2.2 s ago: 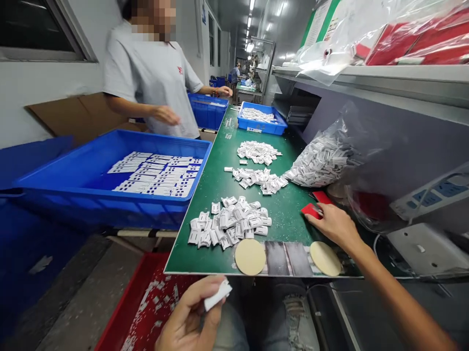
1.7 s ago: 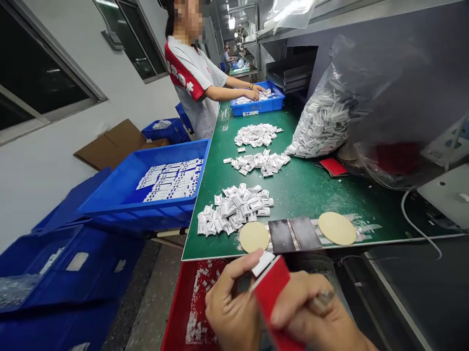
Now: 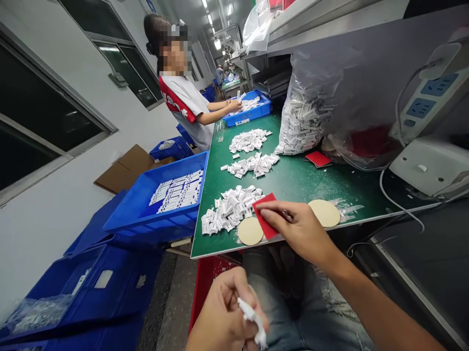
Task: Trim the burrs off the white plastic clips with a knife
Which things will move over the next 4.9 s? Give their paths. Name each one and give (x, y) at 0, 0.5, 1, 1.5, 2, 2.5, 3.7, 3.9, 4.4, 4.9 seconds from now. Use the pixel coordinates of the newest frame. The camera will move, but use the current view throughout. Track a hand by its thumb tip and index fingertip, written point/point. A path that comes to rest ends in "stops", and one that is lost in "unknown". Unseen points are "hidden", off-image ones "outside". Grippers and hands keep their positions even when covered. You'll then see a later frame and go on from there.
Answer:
red and grey sanding pad: (267, 214) (284, 274) (275, 237) (304, 249) hidden (343, 314) hidden (306, 334) (257, 184) (255, 182)
white plastic clip: (252, 321) (243, 266) (245, 262) (247, 280) (250, 272) (252, 264) outside (243, 307) (250, 227) (237, 212)
small trimming knife: (287, 215) (325, 272) (298, 252) (330, 273) (318, 344) (365, 300) outside (359, 339) (295, 210) (302, 208)
left hand: (260, 303)/(247, 293) (246, 265)/(238, 273) (244, 265)/(242, 273) (247, 274)/(246, 280) unknown
right hand: (263, 216)/(258, 214) (289, 262)/(271, 261) (267, 260)/(254, 246) (286, 268)/(275, 256) outside (313, 282)/(294, 275) outside/(257, 316) (298, 295)/(282, 274) (266, 222)/(262, 209) (278, 210)/(271, 211)

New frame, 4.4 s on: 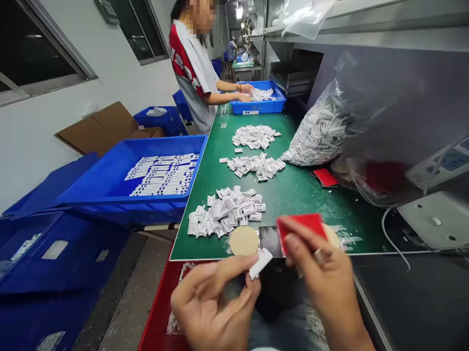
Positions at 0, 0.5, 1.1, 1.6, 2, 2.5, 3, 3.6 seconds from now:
red and grey sanding pad: (302, 233) (304, 244) (301, 244) (300, 238) (306, 231) (314, 238) (350, 346) (323, 253)
white plastic clip: (260, 262) (246, 237) (263, 246) (272, 254) (281, 267) (286, 267) (288, 270) (277, 252)
small trimming knife: (322, 256) (326, 251) (335, 235) (342, 241) (349, 249) (375, 258) (379, 253) (384, 248)
left hand: (259, 275)/(213, 275) (245, 232)/(247, 223) (264, 238)/(259, 243) (277, 245)/(268, 251) (283, 256)/(275, 260) (288, 259)/(279, 261) (295, 264)/(282, 263) (287, 250)/(270, 247)
right hand: (283, 263)/(275, 238) (293, 243)/(281, 239) (308, 239)/(288, 233) (292, 241)/(277, 227) (305, 236)/(294, 222) (324, 241)/(305, 235) outside (345, 251)/(333, 257)

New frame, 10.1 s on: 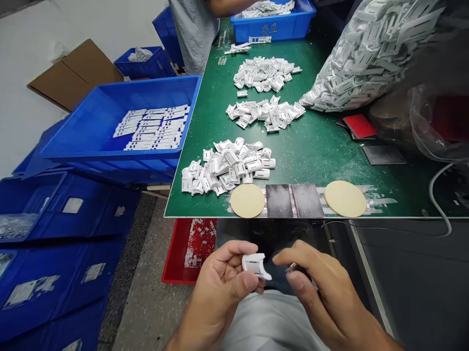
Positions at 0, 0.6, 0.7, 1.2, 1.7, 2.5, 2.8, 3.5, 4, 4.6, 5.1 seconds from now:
white plastic clip: (256, 266) (269, 260) (268, 259) (264, 265) (271, 255) (261, 262) (252, 264) (258, 293) (259, 296) (260, 293) (258, 276)
small trimming knife: (295, 268) (308, 268) (309, 265) (304, 284) (294, 278) (291, 251) (295, 256) (303, 278) (309, 278) (310, 278) (293, 292)
left hand: (260, 273)/(253, 249) (263, 277)/(265, 252) (264, 277)/(265, 249) (263, 275)/(263, 251) (264, 276)/(263, 259) (256, 264)/(261, 259) (246, 266)/(247, 262) (249, 281)/(269, 254) (252, 284)/(277, 257) (253, 282)/(277, 256) (259, 279)/(262, 252)
right hand: (289, 275)/(275, 266) (276, 268)/(278, 276) (276, 267)/(278, 274) (269, 283)/(274, 283) (282, 239)/(286, 264) (273, 247)/(278, 270) (278, 262)/(274, 273) (263, 327)/(287, 292) (258, 325)/(287, 293) (260, 319)/(292, 299) (268, 295)/(278, 304)

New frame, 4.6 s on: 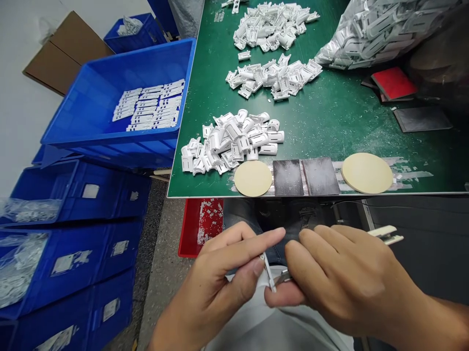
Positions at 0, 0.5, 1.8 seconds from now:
white plastic clip: (268, 273) (265, 255) (264, 253)
small trimming knife: (326, 258) (306, 273) (308, 243)
left hand: (260, 262)/(287, 234) (266, 258)/(270, 230) (259, 237)/(265, 246)
right hand: (268, 298)/(303, 278) (277, 276)/(288, 283) (273, 287)/(289, 258)

